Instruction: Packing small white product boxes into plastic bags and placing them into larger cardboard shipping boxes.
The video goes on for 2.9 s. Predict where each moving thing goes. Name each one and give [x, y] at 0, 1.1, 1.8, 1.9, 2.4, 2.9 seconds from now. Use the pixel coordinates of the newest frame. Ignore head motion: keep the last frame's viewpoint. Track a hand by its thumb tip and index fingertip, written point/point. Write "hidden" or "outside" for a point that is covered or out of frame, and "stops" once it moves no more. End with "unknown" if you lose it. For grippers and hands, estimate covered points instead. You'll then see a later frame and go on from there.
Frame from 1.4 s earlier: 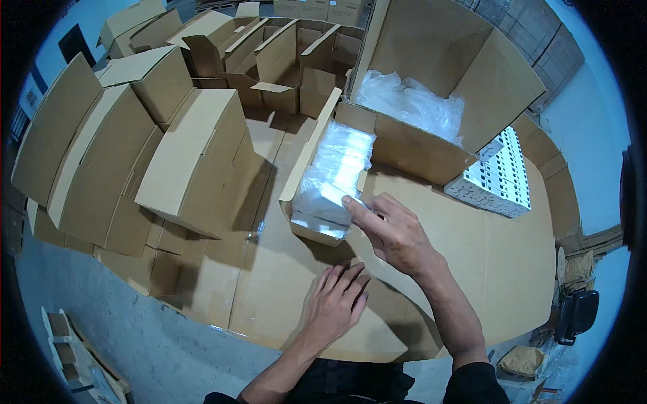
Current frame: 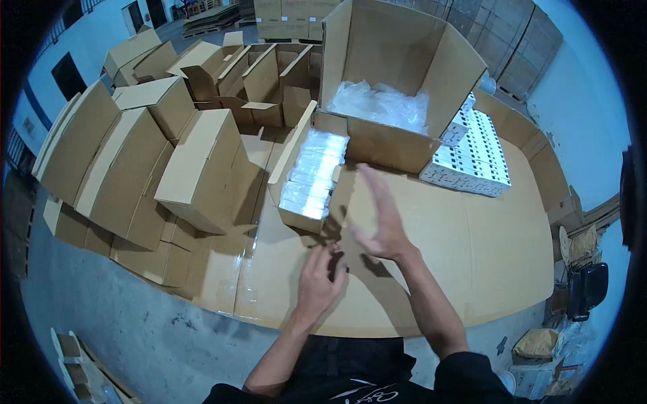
small brown cardboard box with flip lid: [309, 177] [361, 242] [390, 259] [390, 257] [390, 267] [391, 266]
plastic-bagged bundle of white product boxes: [314, 173] [369, 247] [398, 262] [398, 261] hidden hidden
left hand: [342, 265]/[328, 247] [320, 271]/[302, 237] [338, 274]/[330, 249] [339, 275]/[330, 250] [345, 280]/[334, 243] [338, 281]/[333, 256]
right hand: [352, 232]/[358, 181] [409, 285]/[426, 263] [414, 285]/[428, 279] [414, 285]/[425, 280] [392, 300]/[396, 282] [389, 319]/[388, 295]

